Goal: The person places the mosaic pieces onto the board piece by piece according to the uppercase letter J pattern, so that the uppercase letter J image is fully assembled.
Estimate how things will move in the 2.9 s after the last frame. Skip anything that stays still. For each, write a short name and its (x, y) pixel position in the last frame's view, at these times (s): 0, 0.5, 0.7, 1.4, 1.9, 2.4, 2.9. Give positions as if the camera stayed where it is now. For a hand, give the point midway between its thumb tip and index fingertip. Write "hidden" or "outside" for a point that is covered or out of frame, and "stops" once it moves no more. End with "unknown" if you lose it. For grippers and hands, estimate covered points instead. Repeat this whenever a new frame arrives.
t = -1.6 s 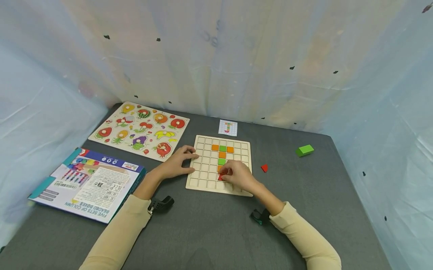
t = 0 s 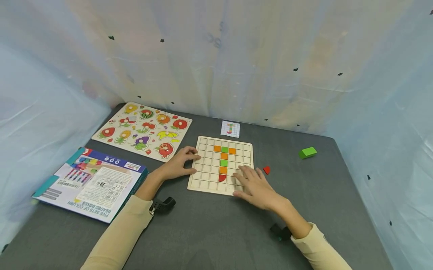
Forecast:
red quarter-circle mosaic piece: (267, 170) (267, 170) (268, 170) (251, 162) (219, 171) (215, 176) (215, 176)
right hand: (231, 184) (264, 171) (265, 171) (243, 167) (214, 171) (210, 175) (210, 177)

